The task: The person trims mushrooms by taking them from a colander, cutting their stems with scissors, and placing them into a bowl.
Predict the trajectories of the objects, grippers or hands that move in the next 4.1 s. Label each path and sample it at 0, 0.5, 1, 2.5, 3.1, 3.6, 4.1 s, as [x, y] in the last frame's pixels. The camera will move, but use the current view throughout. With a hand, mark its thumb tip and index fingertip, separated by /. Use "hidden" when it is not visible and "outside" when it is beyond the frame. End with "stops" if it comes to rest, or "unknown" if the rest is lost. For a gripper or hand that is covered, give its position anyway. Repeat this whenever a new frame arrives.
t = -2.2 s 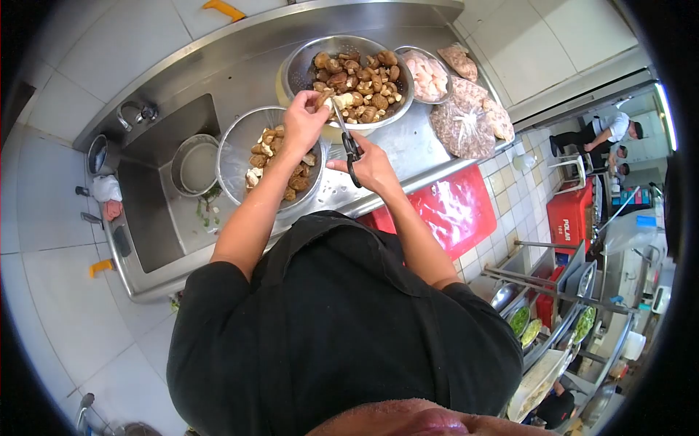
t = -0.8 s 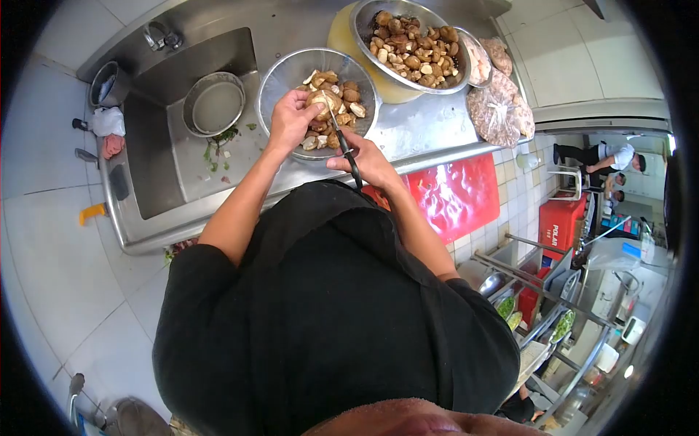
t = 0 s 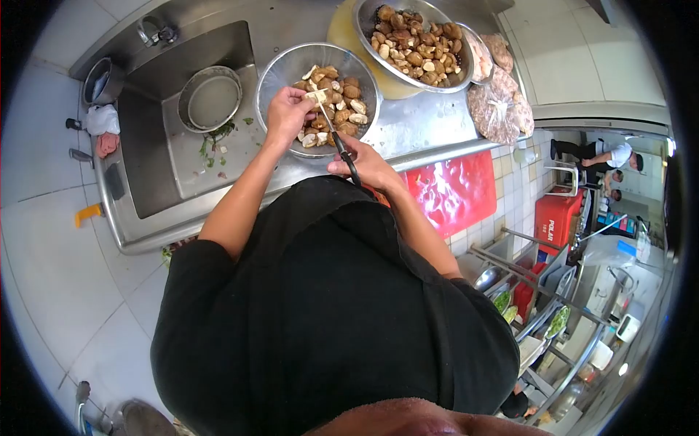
black-handled kitchen scissors: [340, 147] [368, 150] [474, 157] [380, 125] [437, 132] [456, 81] [442, 98]
brown shiitake mushroom: hidden hidden hidden hidden [402, 22] [431, 34] [404, 46]
left hand: [312, 99]/[306, 95] [318, 108]/[303, 93] [436, 78]/[428, 68] [352, 89]/[343, 85] [407, 29]/[393, 17] [431, 47]/[433, 24] [407, 53]/[401, 40]
right hand: [327, 168]/[335, 137] [360, 171]/[364, 140] [469, 174]/[465, 149] [378, 152]/[369, 114] [438, 158]/[429, 128] [450, 109]/[465, 78] [437, 117]/[434, 93]

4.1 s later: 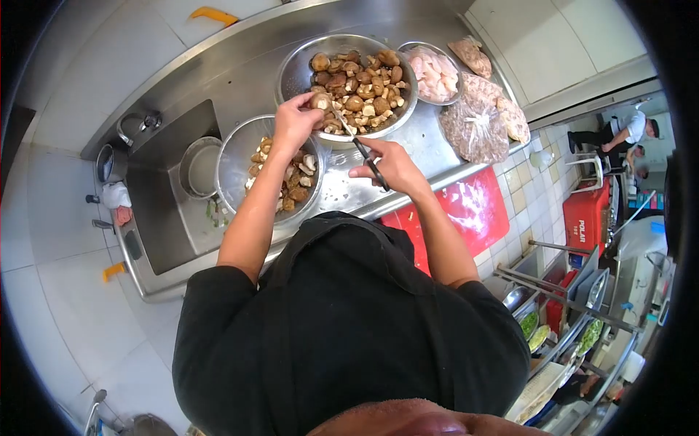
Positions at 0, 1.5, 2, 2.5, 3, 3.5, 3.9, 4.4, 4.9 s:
black-handled kitchen scissors: [362, 149] [401, 172] [362, 131] [352, 142] [329, 167] [321, 194] [383, 185] [403, 155] [372, 141]
brown shiitake mushroom: hidden hidden [326, 86] [322, 109] [293, 120] [278, 175] hidden hidden hidden
brown shiitake mushroom: hidden hidden hidden hidden hidden hidden hidden [358, 86] [342, 101]
left hand: [322, 111]/[318, 97] [322, 66]/[330, 54] [320, 97]/[317, 81] [329, 119]/[322, 105] [289, 125]/[282, 119] [275, 178]/[267, 174] [355, 105]/[353, 96] [350, 86]/[351, 77] [340, 106]/[340, 98]
right hand: [351, 175]/[358, 144] [392, 199]/[395, 164] [357, 164]/[370, 117] [346, 170]/[356, 130] [320, 203]/[327, 158] [319, 218]/[318, 187] [377, 211]/[381, 180] [391, 184]/[406, 146] [367, 172]/[380, 130]

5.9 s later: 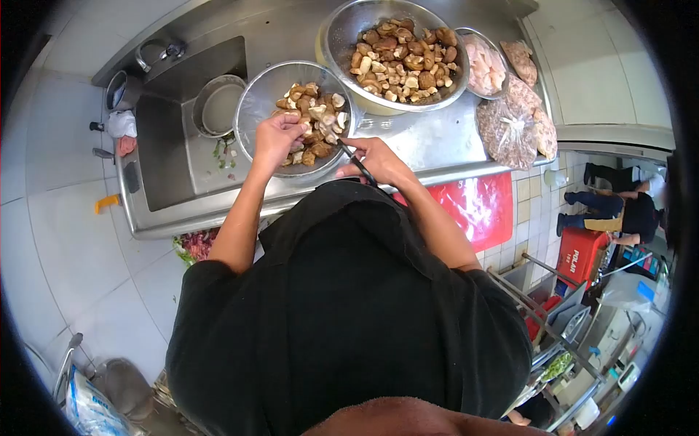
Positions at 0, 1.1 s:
black-handled kitchen scissors: [349, 154] [456, 106]
left hand: [307, 125]/[302, 122] [428, 55]/[425, 36]
right hand: [338, 175]/[343, 144] [440, 136]/[467, 100]

